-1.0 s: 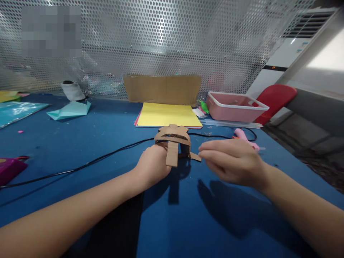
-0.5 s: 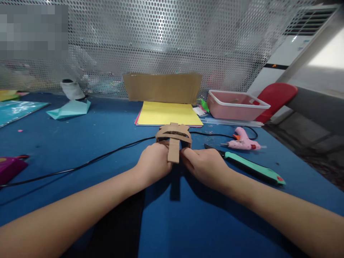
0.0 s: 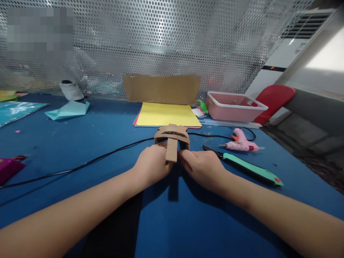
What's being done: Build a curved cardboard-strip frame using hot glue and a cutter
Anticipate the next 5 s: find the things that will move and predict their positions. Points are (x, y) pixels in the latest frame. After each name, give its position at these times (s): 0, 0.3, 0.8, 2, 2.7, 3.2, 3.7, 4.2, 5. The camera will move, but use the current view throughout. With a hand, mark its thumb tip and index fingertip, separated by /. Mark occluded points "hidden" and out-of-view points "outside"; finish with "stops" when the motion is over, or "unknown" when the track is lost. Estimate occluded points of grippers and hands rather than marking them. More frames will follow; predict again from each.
left hand: (171, 157)/(172, 159) (168, 154)/(172, 156) (165, 153)/(173, 154) (170, 153)/(170, 147) (172, 189)/(194, 165) (188, 181)/(195, 172) (179, 171)/(167, 175) (176, 171)/(173, 178) (150, 141)/(151, 139)
right hand: (184, 157)/(185, 163) (184, 158)/(183, 160) (204, 152)/(200, 153) (202, 147)/(198, 149) (190, 160)/(187, 161) (199, 146)/(201, 155) (235, 78)/(241, 80) (185, 140)/(174, 133) (186, 144)/(183, 127)

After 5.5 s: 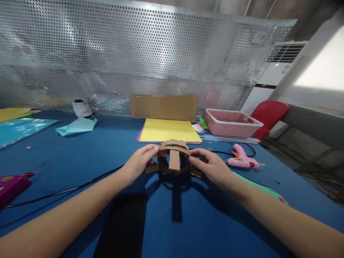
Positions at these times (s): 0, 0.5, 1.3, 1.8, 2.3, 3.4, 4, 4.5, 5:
curved cardboard-strip frame: (174, 157) (176, 161) (175, 150) (172, 121) (180, 144) (178, 141) (178, 143) (176, 143) (173, 144)
green and black utility knife: (256, 186) (256, 186) (256, 186) (256, 186) hidden (187, 193) (181, 195) (183, 196) (193, 204)
left hand: (159, 148)/(164, 151) (167, 157)/(161, 164) (172, 160)/(170, 159) (159, 148)/(163, 147) (170, 162)/(168, 161) (172, 158)/(170, 156) (174, 160)/(174, 158) (173, 161)/(174, 163) (173, 164)/(177, 167)
right hand: (187, 158)/(186, 157) (190, 162)/(189, 163) (187, 167)/(183, 166) (230, 172)/(226, 165) unknown

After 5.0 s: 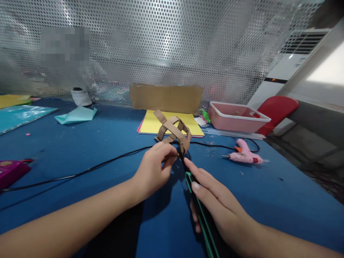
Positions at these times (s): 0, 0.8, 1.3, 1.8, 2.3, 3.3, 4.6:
curved cardboard-strip frame: (174, 135) (181, 137) (180, 137) (181, 138) (179, 136) (184, 137) (180, 137)
green and black utility knife: (196, 201) (200, 203) (199, 203) (197, 203) (197, 206) (199, 207) (225, 175)
left hand: (174, 156)/(177, 159) (173, 160)/(179, 163) (172, 159)/(176, 159) (173, 161)/(179, 162) (171, 158)/(175, 158) (170, 157)/(174, 157) (176, 155)/(174, 151)
right hand: (192, 181)/(183, 160) (191, 172)/(186, 167) (191, 176)/(185, 170) (188, 174)/(184, 168) (188, 180)/(183, 173) (187, 179)/(183, 172) (238, 178)/(230, 179)

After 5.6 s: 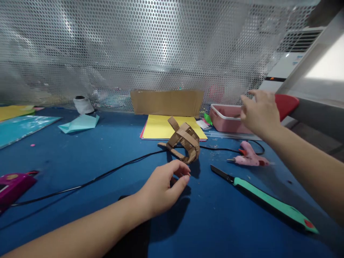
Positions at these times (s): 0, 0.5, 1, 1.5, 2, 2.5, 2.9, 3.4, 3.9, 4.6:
curved cardboard-strip frame: (183, 143) (187, 141) (185, 131) (206, 153) (208, 154) (201, 165) (205, 170) stops
left hand: (189, 177)/(190, 176) (194, 176)/(190, 161) (195, 144)/(195, 151) (207, 163)/(214, 163) (188, 169)/(187, 176) (200, 176)/(200, 171) (199, 176)/(199, 172) (198, 176)/(202, 178) (199, 176)/(203, 179) (201, 178)/(207, 180)
right hand: (242, 105)/(235, 101) (257, 145)/(249, 143) (228, 157)/(219, 150) (224, 171)/(221, 163) (224, 166)/(219, 159) (216, 180)/(211, 164) (218, 181)/(220, 172) (215, 180)/(214, 179) (214, 181)/(213, 180) (214, 183)/(210, 182)

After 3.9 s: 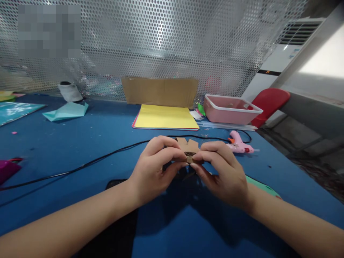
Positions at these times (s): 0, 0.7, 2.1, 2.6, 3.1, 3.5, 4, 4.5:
curved cardboard-strip frame: (187, 152) (187, 151) (204, 166) (195, 164) (188, 143) (171, 144) (170, 146) (173, 150)
left hand: (182, 159)/(185, 161) (183, 160)/(188, 162) (191, 182)/(187, 159) (192, 186)/(177, 144) (177, 174)/(175, 149) (177, 172)/(172, 142) (178, 173)/(179, 156) (181, 180)/(184, 168)
right hand: (196, 163)/(194, 161) (196, 165)/(191, 163) (222, 149)/(221, 153) (217, 157)/(207, 149) (202, 176)/(197, 178) (194, 168)/(189, 160) (195, 171)/(189, 171) (197, 177)/(189, 179)

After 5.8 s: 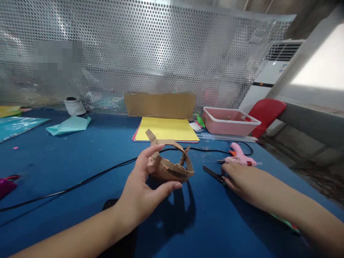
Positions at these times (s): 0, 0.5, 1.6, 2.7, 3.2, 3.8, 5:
curved cardboard-strip frame: (171, 161) (160, 152) (157, 156) stops
green and black utility knife: (239, 190) (239, 190) (202, 204) (199, 206) (198, 204) (198, 202) (198, 199)
left hand: (177, 181)/(163, 149) (165, 170)/(170, 153) (169, 170)/(168, 156) (167, 176)/(169, 165) stops
right hand: (225, 174)/(229, 178) (220, 173)/(213, 165) (199, 203)/(185, 184) (196, 208)/(182, 189) (196, 206)/(182, 191) (194, 201)/(181, 188) (193, 199)/(181, 182)

